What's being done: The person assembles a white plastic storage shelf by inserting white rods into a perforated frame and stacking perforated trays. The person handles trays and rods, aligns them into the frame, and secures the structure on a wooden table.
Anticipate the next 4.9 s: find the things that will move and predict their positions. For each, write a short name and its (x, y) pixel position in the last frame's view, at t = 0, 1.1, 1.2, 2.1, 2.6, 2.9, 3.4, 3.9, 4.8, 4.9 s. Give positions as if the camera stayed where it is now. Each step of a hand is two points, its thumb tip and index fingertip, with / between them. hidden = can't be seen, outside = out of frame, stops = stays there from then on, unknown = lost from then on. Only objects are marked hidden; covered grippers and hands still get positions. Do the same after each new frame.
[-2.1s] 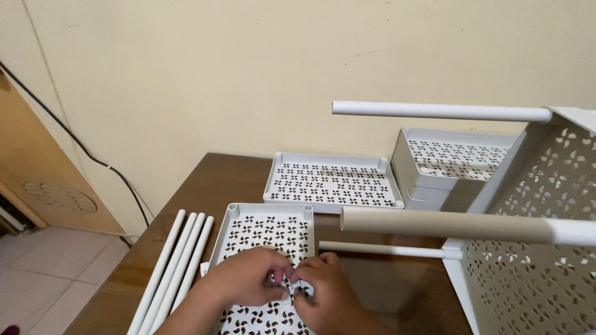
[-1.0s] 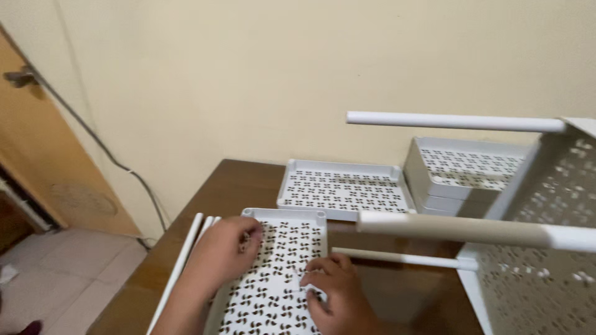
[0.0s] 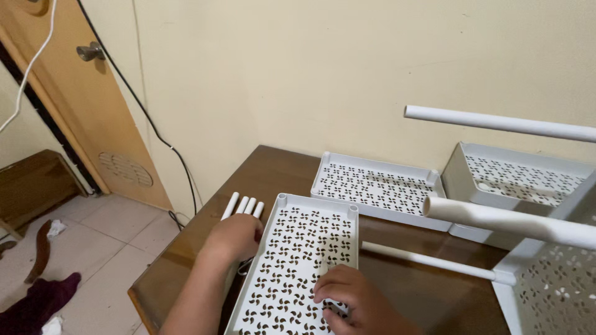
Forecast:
small white plastic clip: hidden (326, 279) (327, 278) (334, 267) (335, 273) (337, 274) (331, 275) stops
small white plastic clip: (245, 267) (245, 267) (245, 267) (245, 267) (245, 267) (245, 267) (245, 267) (245, 267) (290, 249) (306, 270)
left hand: (253, 247)/(259, 241) (325, 294)/(326, 275) (325, 301)/(329, 274) (324, 274)/(329, 260) (321, 267)/(321, 253) (321, 273)/(321, 258) (311, 249)/(310, 241) (236, 267)/(239, 252) (284, 250)/(282, 250) (299, 273)/(297, 271)
right hand: (329, 316)/(321, 303) (334, 289)/(335, 273) (334, 288)/(336, 271) (340, 282)/(346, 269) (353, 278)/(348, 266) (354, 281)/(344, 275) (347, 287)/(348, 272) (348, 293)/(347, 277) (345, 283)/(346, 271) (346, 285)/(346, 271)

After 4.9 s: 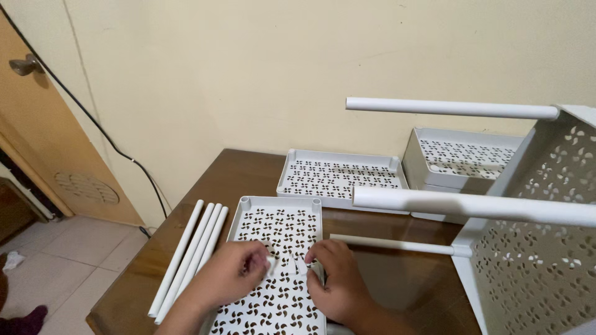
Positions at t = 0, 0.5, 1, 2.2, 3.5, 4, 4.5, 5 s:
white plastic rod: (208, 251) (208, 251) (208, 251) (208, 251) (208, 251) (189, 275) (204, 268) (240, 252)
small white plastic clip: (270, 264) (276, 269) (279, 269) (284, 263) (266, 269) stops
left hand: (266, 269)/(265, 268) (278, 272)/(270, 270) (274, 277)/(278, 268) (271, 270)/(277, 264) (206, 241)/(200, 237) (219, 253)/(216, 255) (219, 250)/(212, 257) (237, 246)/(230, 245)
right hand: (312, 275)/(312, 261) (315, 278)/(313, 264) (319, 284)/(318, 280) (302, 284)/(321, 293) (296, 328)/(293, 309) (295, 326)/(292, 310) (289, 327)/(285, 314) (282, 327)/(271, 294)

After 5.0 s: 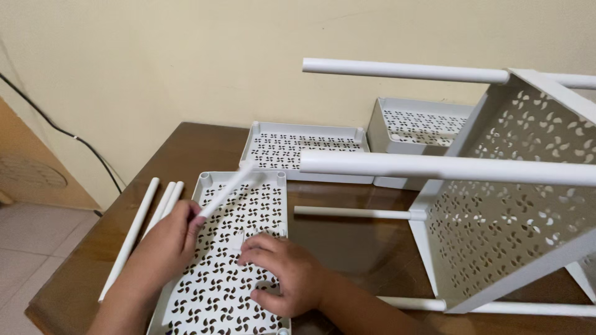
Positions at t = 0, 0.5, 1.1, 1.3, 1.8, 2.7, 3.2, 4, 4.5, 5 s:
white plastic rod: (205, 213) (230, 239) (229, 248) (225, 251) (226, 243) (179, 238) stops
white plastic rod: (171, 205) (171, 205) (171, 205) (171, 205) (171, 205) (157, 215) (158, 202) (219, 254) (198, 244) (189, 239)
left hand: (205, 220)/(197, 219) (214, 245)/(224, 234) (216, 246)/(227, 235) (223, 246)/(226, 239) (224, 255)/(222, 231) (163, 235)/(153, 225) (157, 210)/(149, 191) (213, 265)/(235, 247) (212, 259)/(213, 247) (199, 251)/(197, 229)
right hand: (256, 296)/(243, 264) (263, 252)/(267, 237) (257, 300)/(233, 274) (252, 297)/(228, 276) (247, 303)/(232, 283) (249, 300)/(232, 279) (248, 302)/(233, 283) (247, 297)/(226, 251) (243, 302)/(227, 276) (242, 303)/(225, 274)

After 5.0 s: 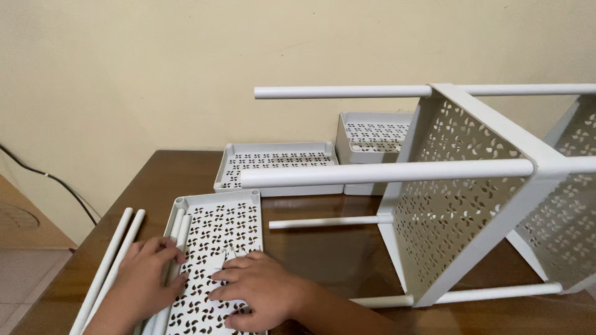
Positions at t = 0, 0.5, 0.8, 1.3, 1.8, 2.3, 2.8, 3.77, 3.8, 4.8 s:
white plastic rod: (115, 267) (126, 247) (125, 247) (132, 254) (157, 246) (183, 262) (203, 268) stops
white plastic rod: (101, 271) (101, 271) (101, 271) (101, 271) (101, 271) (101, 271) (101, 271) (128, 251) (131, 248) (171, 262)
left hand: (185, 280)/(181, 258) (132, 268)/(117, 258) (136, 278)/(117, 263) (132, 274)/(123, 257) (151, 248)/(164, 239) (182, 274)/(191, 265) (171, 261)/(169, 255) (133, 270)/(129, 248) (136, 267)/(132, 247) (166, 269)/(173, 245)

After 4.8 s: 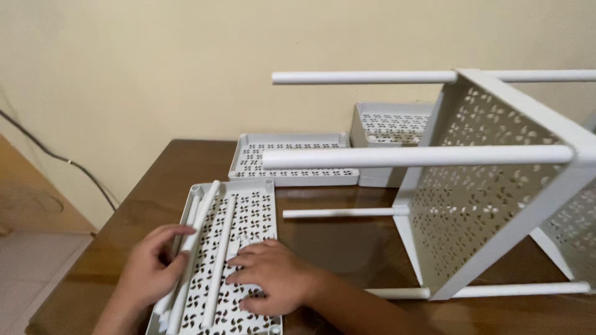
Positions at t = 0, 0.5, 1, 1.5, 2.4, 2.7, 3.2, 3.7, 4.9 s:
white perforated tray: (225, 254) (225, 254) (225, 254) (222, 241) (193, 226) (184, 227) (159, 177) (168, 128) hidden
white plastic rod: (189, 249) (194, 257) (214, 254) (192, 237) stops
left hand: (183, 256)/(190, 233) (186, 269)/(207, 251) (212, 282)/(215, 251) (213, 273)/(210, 243) (184, 308)/(179, 289) (175, 316)/(164, 293) (208, 282)/(190, 241) (207, 250)/(194, 219) (238, 238)/(233, 233)
right hand: (248, 308)/(229, 282) (248, 307)/(232, 283) (251, 308)/(234, 284) (257, 283)/(260, 261) (263, 285)/(257, 283) (261, 287)/(254, 276) (265, 292)/(272, 289) (266, 295)/(269, 291) (324, 243)/(324, 221)

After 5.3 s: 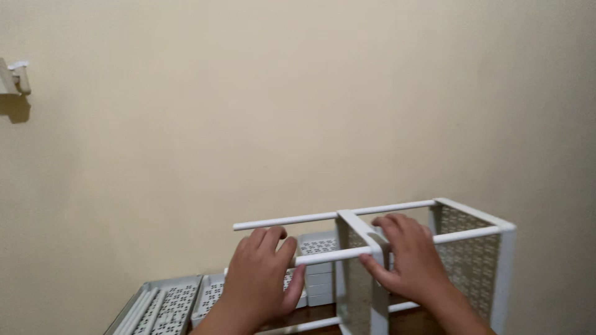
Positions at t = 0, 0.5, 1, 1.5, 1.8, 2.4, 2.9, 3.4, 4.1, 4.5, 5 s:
white plastic shelf frame: (368, 276) (349, 267) (342, 263) (344, 277) (344, 278) (343, 281) stops
left hand: (299, 271)/(292, 251) (324, 252)/(309, 251) (333, 253)/(323, 243) (343, 250)/(330, 258) (344, 250)/(332, 257) (344, 254)/(337, 244) (346, 252)/(338, 252) (343, 255)/(336, 243) (345, 253)/(332, 257) (344, 256)/(336, 241) (345, 258)/(328, 259)
right hand: (363, 256)/(374, 223) (355, 265)/(359, 235) (328, 230)/(341, 225) (334, 234)/(343, 221) (333, 236)/(342, 229) (335, 239)/(344, 223) (335, 241)/(346, 222) (336, 238)/(345, 222) (337, 236)/(347, 223) (338, 239)/(348, 224) (347, 240)/(358, 246)

